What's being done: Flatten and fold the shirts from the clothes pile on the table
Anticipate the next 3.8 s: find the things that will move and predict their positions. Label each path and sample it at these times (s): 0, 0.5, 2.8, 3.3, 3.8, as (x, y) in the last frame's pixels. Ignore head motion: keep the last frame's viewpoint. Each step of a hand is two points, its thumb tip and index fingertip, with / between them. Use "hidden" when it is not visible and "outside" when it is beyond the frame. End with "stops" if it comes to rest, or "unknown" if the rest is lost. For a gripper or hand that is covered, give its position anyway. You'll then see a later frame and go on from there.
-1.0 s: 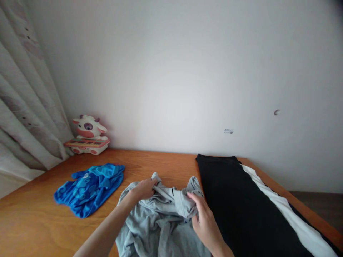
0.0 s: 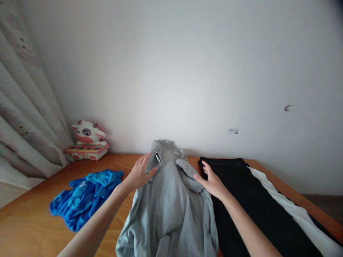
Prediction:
gray T-shirt: (170, 203) (172, 201) hidden hidden (165, 223)
left hand: (156, 168)/(154, 156) (134, 214)/(130, 205) unknown
right hand: (195, 175)/(200, 163) (194, 252)/(193, 232) unknown

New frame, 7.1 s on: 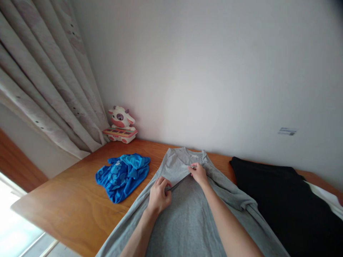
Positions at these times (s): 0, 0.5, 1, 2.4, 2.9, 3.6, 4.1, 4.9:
gray T-shirt: (183, 206) (183, 201) (187, 199) (183, 199) (182, 197) (180, 201) (180, 199) (181, 212)
left hand: (166, 194)/(171, 189) (170, 186)/(171, 186) (170, 161)/(173, 158) (167, 153)/(165, 150) (162, 167)/(168, 163) (145, 179)/(149, 171) (151, 185)/(157, 175) (153, 185)/(156, 177)
right hand: (189, 167)/(191, 166) (190, 179)/(192, 175) (194, 176)/(194, 176) (191, 178)/(190, 177) (191, 178)/(189, 178) (190, 180)/(188, 179) (190, 180)/(189, 178) (184, 186)/(181, 183)

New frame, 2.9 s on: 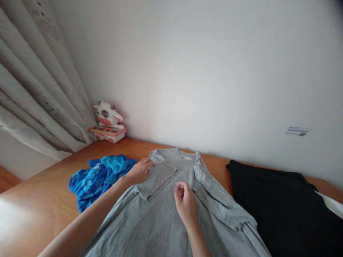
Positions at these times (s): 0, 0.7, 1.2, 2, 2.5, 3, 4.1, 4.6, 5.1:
gray T-shirt: (169, 207) (166, 212) (164, 211) (162, 230) (167, 240) (169, 242) (165, 234) (167, 225) (168, 226)
left hand: (147, 171)/(154, 167) (125, 186)/(131, 177) (131, 193)/(139, 181) (133, 194)/(138, 184) (137, 196)/(141, 187) (138, 188)/(143, 184) (139, 188)/(143, 185) (139, 188)/(144, 184) (140, 191)/(144, 188)
right hand: (177, 187)/(176, 185) (176, 189)/(175, 187) (177, 189)/(176, 186) (169, 196)/(167, 191) (164, 220)/(175, 200) (167, 209)/(177, 192) (168, 189)/(169, 178) (166, 171)/(169, 168) (170, 171)/(171, 170)

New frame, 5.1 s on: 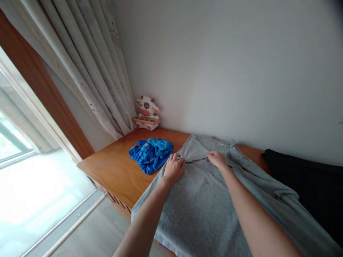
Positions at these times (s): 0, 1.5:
left hand: (184, 162)/(185, 162) (193, 148)/(194, 145)
right hand: (205, 152)/(206, 152) (198, 172)/(199, 161)

